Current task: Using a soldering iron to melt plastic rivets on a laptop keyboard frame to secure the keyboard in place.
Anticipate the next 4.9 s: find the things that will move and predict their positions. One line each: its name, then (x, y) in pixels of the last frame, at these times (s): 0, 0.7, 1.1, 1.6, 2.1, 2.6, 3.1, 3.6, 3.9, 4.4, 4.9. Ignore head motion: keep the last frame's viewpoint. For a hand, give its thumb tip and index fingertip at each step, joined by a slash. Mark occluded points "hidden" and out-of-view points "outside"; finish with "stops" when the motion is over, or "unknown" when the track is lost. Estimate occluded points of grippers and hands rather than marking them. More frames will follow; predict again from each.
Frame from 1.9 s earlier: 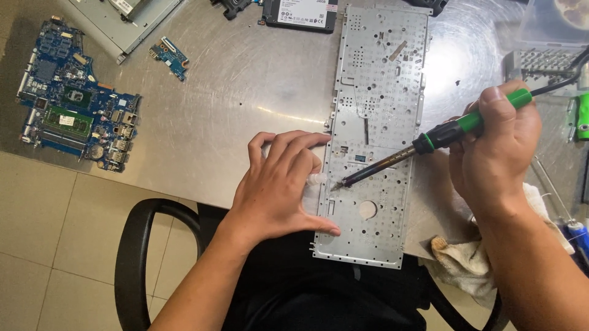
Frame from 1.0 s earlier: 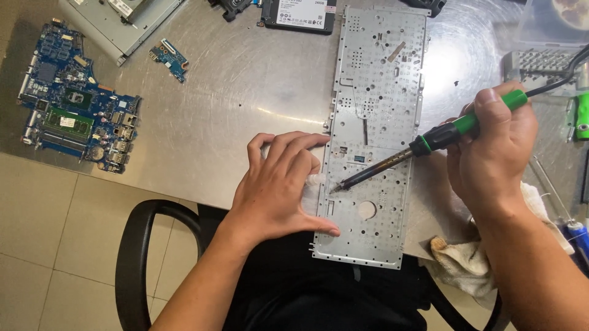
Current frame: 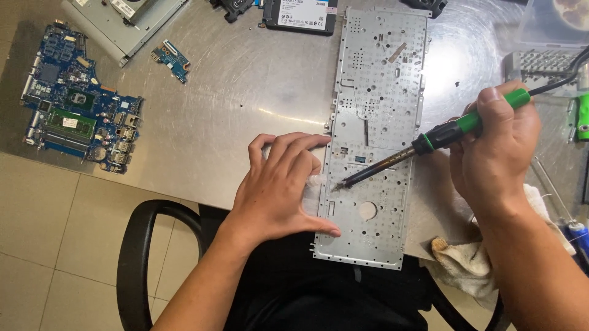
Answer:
green and black soldering iron: (432, 141) (434, 139) (433, 137) (430, 140) (442, 136) (445, 134) (443, 136) (442, 135) (435, 139) (428, 136) (427, 135)
right hand: (489, 90)/(491, 109) (489, 88)/(492, 108) (492, 88)/(492, 107) (489, 90)/(491, 107) (505, 85)/(502, 103) (509, 85)/(508, 104) (508, 85)/(505, 103) (506, 85)/(504, 103) (492, 89)/(496, 107) (481, 84)/(481, 107) (476, 84)/(476, 102)

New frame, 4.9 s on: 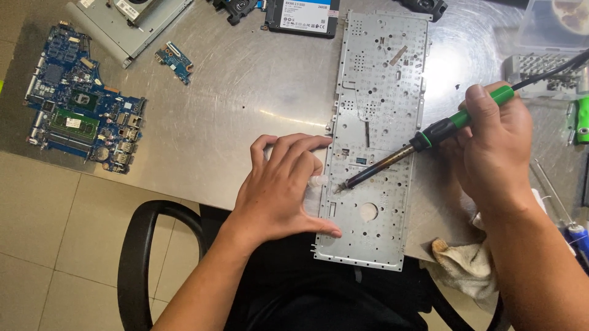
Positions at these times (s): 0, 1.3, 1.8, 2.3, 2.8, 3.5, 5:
green and black soldering iron: (428, 137) (441, 129) (426, 137) (439, 133) (434, 133) (437, 130) (443, 136)
right hand: (477, 86)/(477, 104) (499, 84)/(500, 101) (481, 90)/(481, 110) (496, 85)/(499, 102) (493, 86)/(495, 103) (501, 84)/(501, 102) (502, 86)/(505, 104)

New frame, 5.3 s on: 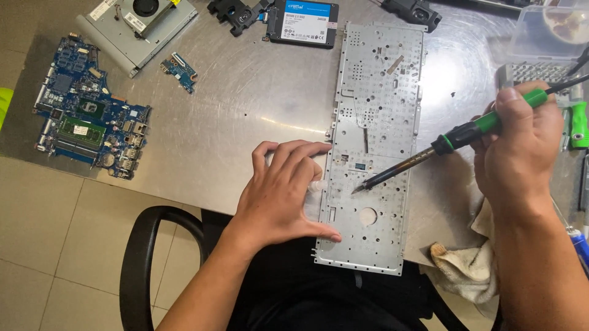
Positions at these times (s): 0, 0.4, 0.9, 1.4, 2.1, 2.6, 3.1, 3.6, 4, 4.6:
green and black soldering iron: (450, 142) (440, 147) (478, 130) (507, 119) (430, 146) (432, 142) (431, 147) (427, 149) (428, 145) (423, 148)
left hand: (340, 245)/(311, 183) (340, 246)/(311, 183) (342, 232)/(311, 184) (343, 232)/(313, 187) (341, 239)/(315, 192) (343, 240)/(315, 193) (344, 239)/(314, 193) stops
right hand: (507, 90)/(512, 107) (493, 96)/(497, 109) (557, 84)/(554, 103) outside/(583, 99) (501, 95)/(490, 108) (503, 95)/(490, 105) (499, 98)/(487, 108) (493, 100)/(481, 110) (495, 97)/(484, 106) (487, 100)/(476, 109)

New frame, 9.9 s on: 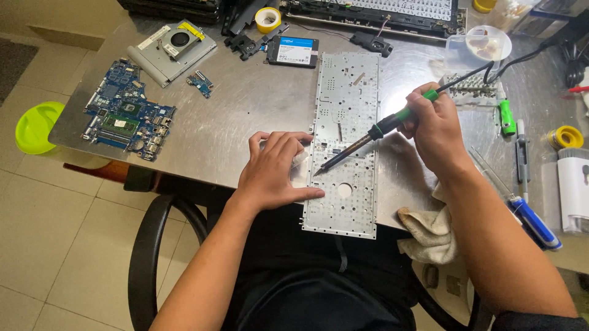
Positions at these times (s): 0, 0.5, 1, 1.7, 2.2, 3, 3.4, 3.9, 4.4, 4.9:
green and black soldering iron: (379, 130) (380, 129) (385, 130) (405, 144) (411, 140) (405, 134) (403, 134) (404, 136) (402, 135) (398, 133)
small translucent white plastic piece: (300, 157) (300, 157) (301, 161) (310, 168) (308, 167) (304, 164) (304, 162) stops
right hand: (411, 93)/(410, 99) (413, 92)/(412, 98) (415, 93)/(420, 100) (419, 119)/(431, 135) (429, 111)/(436, 125) (434, 97)/(433, 108) (434, 96)/(433, 106) (437, 98)/(434, 109) (436, 94)/(440, 106) (433, 93)/(439, 105)

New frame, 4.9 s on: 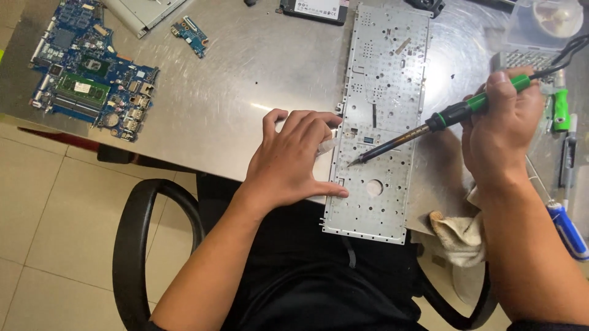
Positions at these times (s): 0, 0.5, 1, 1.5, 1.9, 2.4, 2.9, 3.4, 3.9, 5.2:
green and black soldering iron: (442, 119) (487, 111) (475, 118) (465, 130) (437, 141) (440, 139) (440, 137) (441, 139) (437, 138) (446, 141)
left hand: (347, 200)/(329, 141) (348, 198)/(325, 148) (350, 197)/(324, 152) stops
right hand: (500, 73)/(503, 89) (564, 61)/(550, 82) (529, 63)/(528, 78) (504, 72)/(505, 82) (471, 82)/(471, 95) (479, 80)/(478, 93) (478, 80)/(477, 94) (474, 80)/(472, 93) (472, 81)/(470, 93) (489, 82)/(486, 89)

